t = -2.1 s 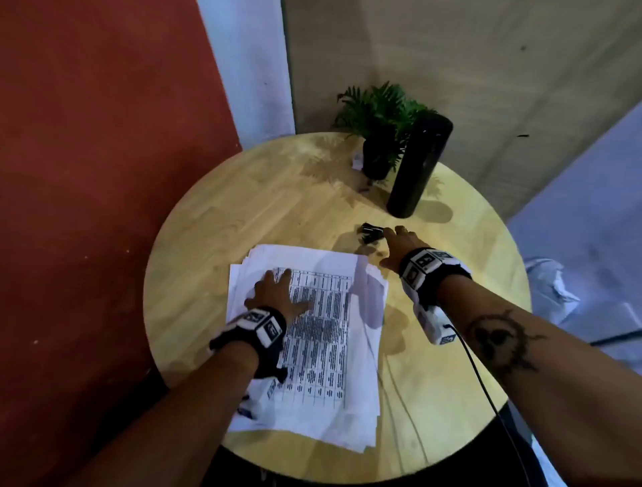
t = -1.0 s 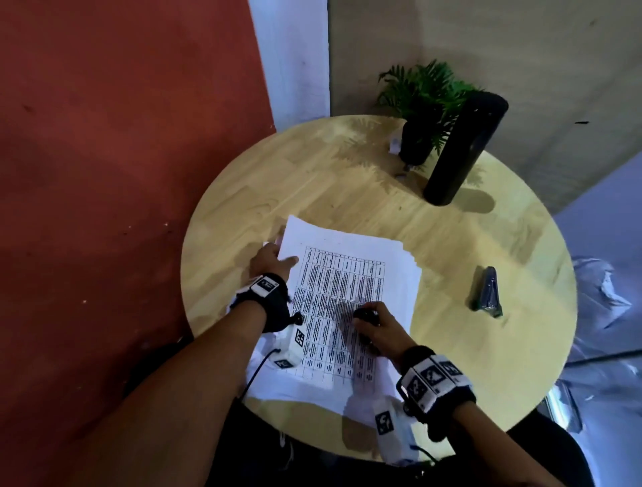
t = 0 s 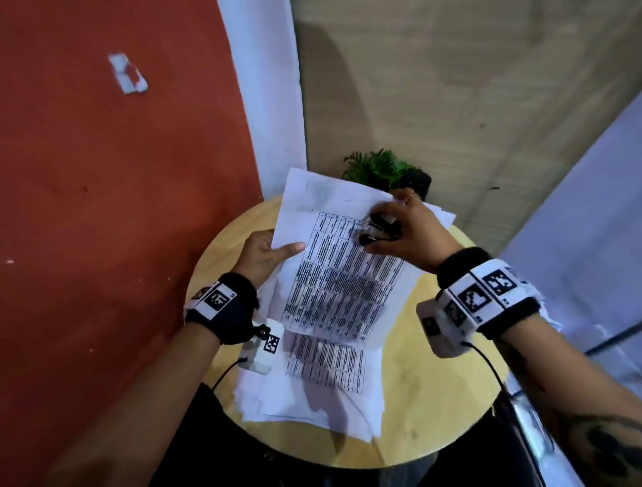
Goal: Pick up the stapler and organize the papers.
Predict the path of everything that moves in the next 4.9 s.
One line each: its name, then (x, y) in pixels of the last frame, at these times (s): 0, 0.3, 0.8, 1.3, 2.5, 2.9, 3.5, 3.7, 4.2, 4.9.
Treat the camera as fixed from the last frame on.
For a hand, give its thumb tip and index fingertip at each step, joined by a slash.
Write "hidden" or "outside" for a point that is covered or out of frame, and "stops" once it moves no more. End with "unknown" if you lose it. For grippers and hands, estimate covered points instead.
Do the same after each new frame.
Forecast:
small black staple remover: (380, 230) (399, 203) (428, 182) (427, 154) (367, 168) (372, 154) (375, 144) (385, 143) (393, 130) (383, 169)
set of printed sheets: (346, 263) (360, 248) (379, 264) (363, 275) (348, 271) (367, 271) (331, 256) (347, 253) (352, 250) (323, 219)
left hand: (302, 246)/(303, 231) (322, 207)/(294, 175) (360, 147)/(322, 150) (349, 145)/(323, 157) (363, 149)/(343, 166) (365, 126)/(347, 145) (354, 137)/(362, 132) (348, 137)/(362, 128) (354, 119)/(351, 135) (327, 122)/(314, 138)
right hand: (367, 248)/(371, 216) (376, 225)/(375, 187) (395, 219)/(387, 157) (383, 184)/(395, 128) (351, 186)/(342, 138) (359, 177)/(349, 124) (355, 153)/(348, 115) (359, 152)/(352, 111) (364, 144)/(360, 96) (367, 183)/(365, 159)

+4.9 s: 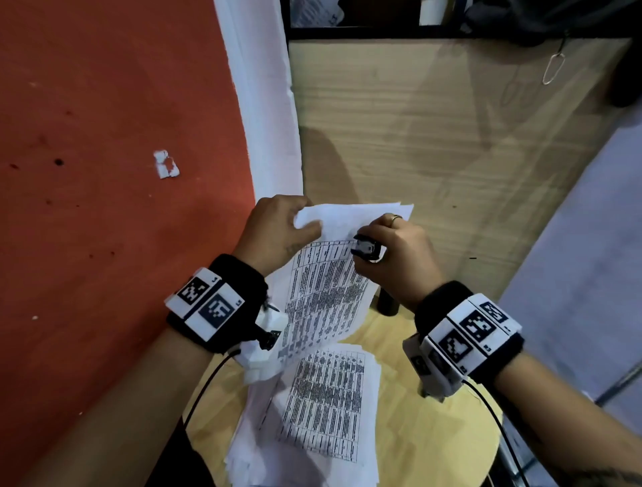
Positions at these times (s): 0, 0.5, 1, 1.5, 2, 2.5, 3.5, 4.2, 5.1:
small black staple remover: (367, 248) (368, 246) (373, 238) (356, 233) (352, 235) (352, 234) (359, 233) (361, 226) (393, 247)
set of printed sheets: (323, 286) (321, 285) (335, 284) (352, 307) (344, 307) (347, 304) (346, 300) (344, 276) (330, 279)
left hand: (327, 217)/(316, 225) (325, 222)/(322, 223) (342, 231)/(330, 230) (345, 227)/(338, 232) (347, 231)/(328, 232) (354, 226)/(337, 226) (346, 231)/(343, 224) (355, 209)/(331, 227) (327, 221)/(319, 216)
right hand: (356, 258)/(354, 240) (357, 266)/(350, 235) (357, 255)/(354, 223) (349, 249)/(342, 212) (350, 248)/(337, 218) (350, 244)/(338, 217) (347, 238)/(340, 217) (349, 236)/(346, 212) (373, 261)/(377, 239)

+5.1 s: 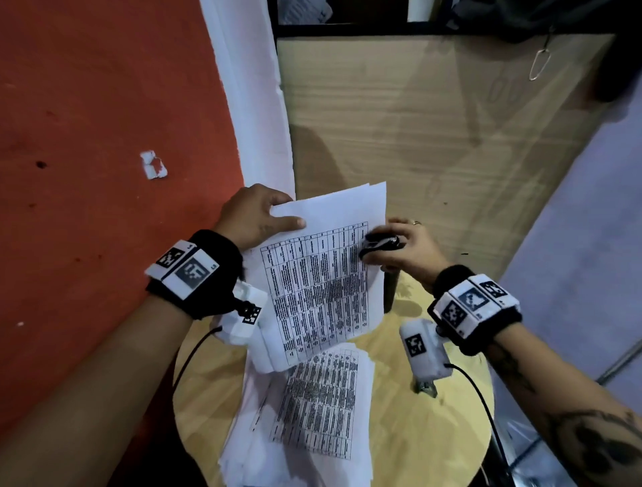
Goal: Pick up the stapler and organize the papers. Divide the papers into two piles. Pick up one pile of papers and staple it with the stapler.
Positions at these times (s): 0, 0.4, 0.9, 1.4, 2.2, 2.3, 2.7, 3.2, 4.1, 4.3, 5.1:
small black staple remover: (381, 245) (376, 242) (368, 242) (366, 409) (365, 397) (345, 410) (346, 423) (345, 422) (344, 424) (346, 422) (397, 286)
set of printed sheets: (319, 278) (321, 263) (296, 262) (269, 393) (270, 382) (244, 384) (220, 384) (222, 383) (219, 390) stops
set of printed sheets: (311, 410) (311, 410) (311, 410) (311, 410) (311, 410) (311, 410) (311, 410) (311, 410) (365, 373) (363, 374) (369, 309)
left hand: (313, 221)/(307, 215) (297, 212)/(285, 208) (261, 257)/(249, 251) (237, 400)/(212, 402) (242, 380)/(225, 387) (215, 379)/(198, 382) (196, 370)/(173, 358) (248, 399)/(234, 372) (325, 374)/(310, 369) (322, 382)/(304, 373) (314, 317)/(315, 309)
right hand: (361, 260)/(366, 237) (366, 254)/(360, 233) (354, 244)/(359, 235) (361, 404)/(364, 419) (353, 399)/(366, 396) (334, 411)/(344, 415) (338, 422)/(347, 423) (338, 421)/(348, 417) (338, 421)/(347, 418) (338, 422)/(347, 429) (385, 293)/(383, 278)

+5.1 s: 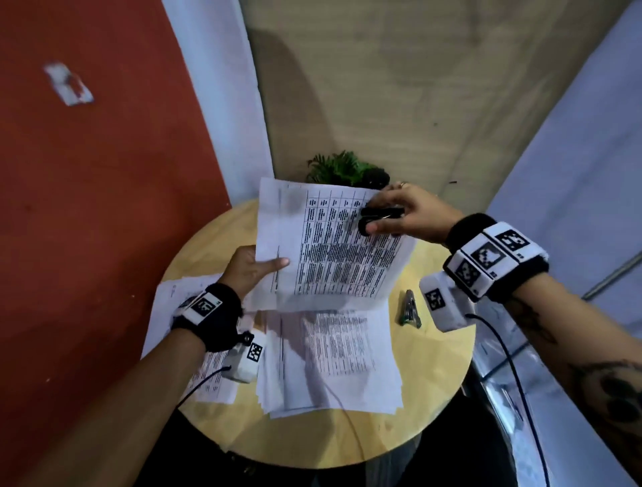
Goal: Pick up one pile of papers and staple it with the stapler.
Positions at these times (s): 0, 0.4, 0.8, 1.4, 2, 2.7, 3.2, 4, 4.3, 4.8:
small black staple remover: (379, 219) (391, 187) (400, 168) (408, 158) (358, 152) (333, 162) (338, 165) (354, 168) (361, 190) (373, 178)
set of printed sheets: (331, 246) (342, 232) (352, 217) (344, 239) (346, 256) (312, 267) (309, 264) (320, 207) (300, 204) (323, 228)
left hand: (289, 260)/(289, 251) (313, 176)/(280, 81) (347, 159)/(318, 161) (323, 163)/(304, 151) (327, 157)/(311, 164) (330, 152)/(307, 162) (317, 168)/(319, 156) (301, 138)/(293, 138) (300, 155)/(294, 148) (311, 167)/(297, 157)
right hand: (365, 228)/(363, 210) (370, 204)/(364, 185) (378, 186)/(367, 159) (384, 178)/(376, 144) (337, 178)/(333, 121) (333, 179)/(314, 143) (326, 173)/(317, 151) (340, 171)/(340, 153) (347, 199)/(349, 186) (359, 205)/(352, 168)

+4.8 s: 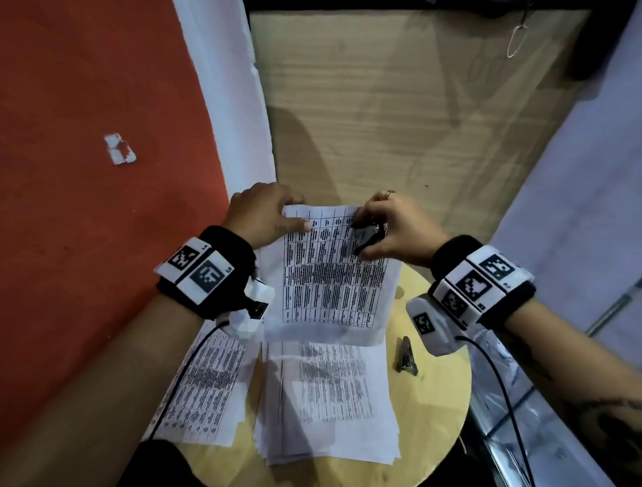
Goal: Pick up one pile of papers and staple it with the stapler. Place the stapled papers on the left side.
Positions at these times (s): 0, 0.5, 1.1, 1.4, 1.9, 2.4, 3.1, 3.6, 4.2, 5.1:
small black staple remover: (369, 235) (377, 230) (358, 222) (357, 223) (357, 223) (352, 228) (380, 217) (371, 288) (350, 269) (336, 387)
set of printed sheets: (329, 275) (344, 277) (343, 308) (339, 310) (343, 321) (331, 326) (342, 269) (298, 285) (298, 278) (202, 359)
left hand: (319, 225)/(307, 215) (345, 212)/(340, 209) (353, 215)/(334, 220) (345, 214)/(336, 220) (343, 226)/(342, 221) (342, 233)/(331, 224) (329, 204)/(328, 205) (296, 237)/(284, 234) (242, 230)/(239, 218) (168, 360)/(160, 362)
right hand: (357, 257)/(352, 226) (357, 254)/(357, 220) (351, 237)/(346, 203) (350, 234)/(342, 208) (352, 233)/(345, 208) (347, 235)/(341, 221) (360, 223)/(362, 204) (357, 302)/(362, 284) (343, 279)/(337, 260) (327, 388)/(335, 394)

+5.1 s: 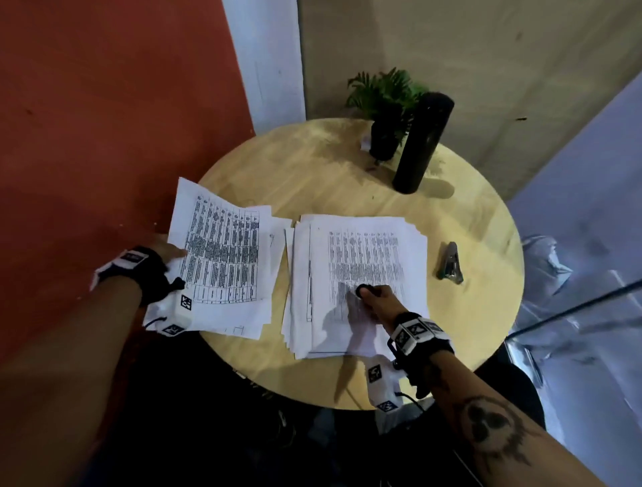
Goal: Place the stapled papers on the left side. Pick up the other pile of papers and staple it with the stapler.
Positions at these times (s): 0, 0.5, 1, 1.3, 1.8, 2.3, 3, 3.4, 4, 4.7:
small black staple remover: (368, 291) (370, 293) (369, 293) (369, 292) (403, 214) (419, 181) (464, 120) (454, 92) (420, 82) (416, 81)
set of printed sheets: (221, 256) (225, 277) stops
set of faintly printed sheets: (363, 279) (363, 279) (369, 277) (368, 277) (385, 261) (401, 228) (461, 178) (477, 206) (454, 246) (416, 269)
left hand: (186, 253)/(178, 254) (323, 241)/(300, 229) (335, 252)/(316, 255) (328, 256)/(311, 246) (333, 236)/(329, 217) (332, 202)/(317, 200) (391, 89)/(371, 85) (430, 49)/(376, 81) (427, 61)/(368, 83) (406, 62)/(400, 70)
right hand: (358, 291)/(367, 298) (363, 291)/(366, 298) (366, 292)/(367, 293) (367, 291)/(368, 293) (392, 226)/(397, 204) (407, 200)/(400, 164) (436, 151)/(430, 94) (426, 124)/(432, 51) (411, 123)/(395, 44) (415, 98)/(393, 68)

